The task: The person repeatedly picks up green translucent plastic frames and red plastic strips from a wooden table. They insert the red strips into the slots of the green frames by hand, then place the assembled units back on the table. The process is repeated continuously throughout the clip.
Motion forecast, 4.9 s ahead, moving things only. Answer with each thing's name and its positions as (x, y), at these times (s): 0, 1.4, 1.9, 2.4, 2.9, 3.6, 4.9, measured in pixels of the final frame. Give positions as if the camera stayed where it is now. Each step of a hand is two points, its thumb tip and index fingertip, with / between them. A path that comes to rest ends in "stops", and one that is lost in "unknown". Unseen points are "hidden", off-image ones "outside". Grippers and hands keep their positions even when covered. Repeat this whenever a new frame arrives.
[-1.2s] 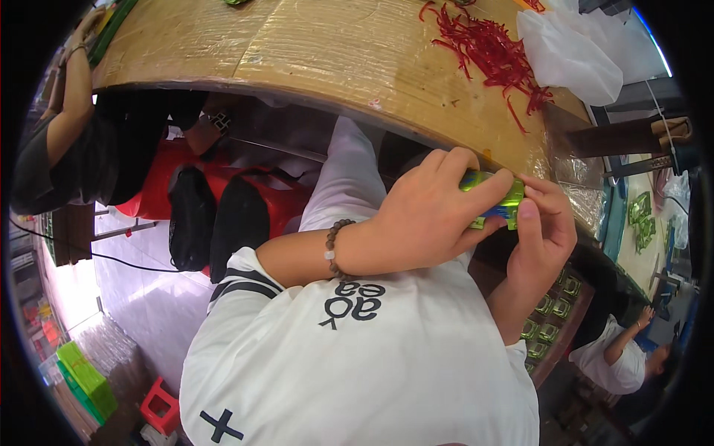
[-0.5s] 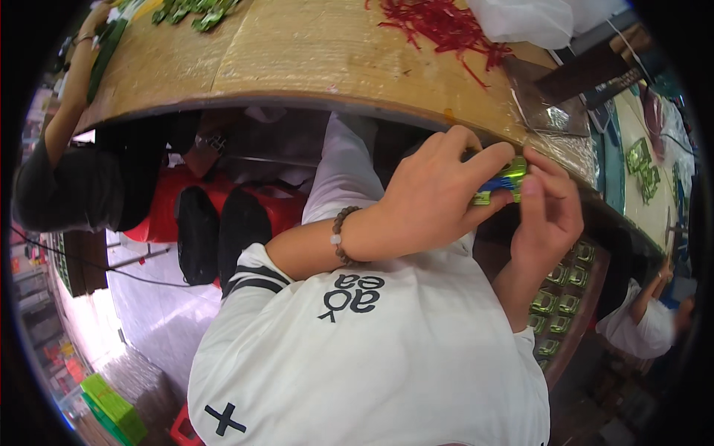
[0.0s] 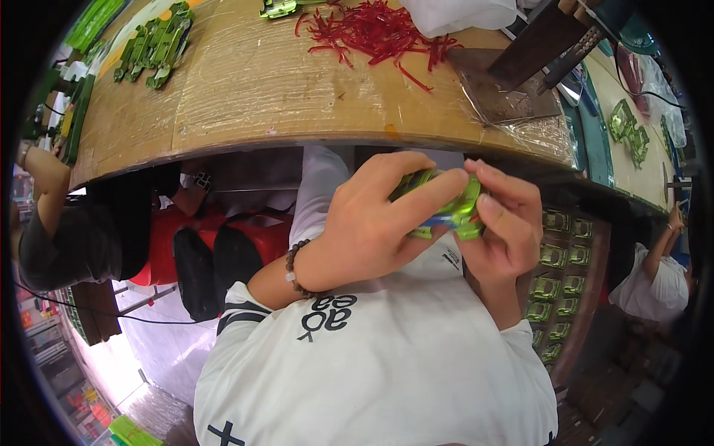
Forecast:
green toy car shell: (441, 204) (435, 183) (463, 199) (521, 172) (550, 160) (564, 153) (566, 164)
left hand: (427, 220)/(455, 173) (414, 202)/(445, 164) (466, 205)/(471, 143) (483, 103)/(524, 123) (500, 108)/(494, 97) (519, 115)/(515, 96) (540, 139)/(523, 94)
right hand: (438, 218)/(475, 197) (444, 225)/(471, 192) (423, 292)/(517, 155) (557, 254)/(524, 133) (577, 152)/(534, 104) (587, 166)/(558, 103) (579, 131)/(556, 100)

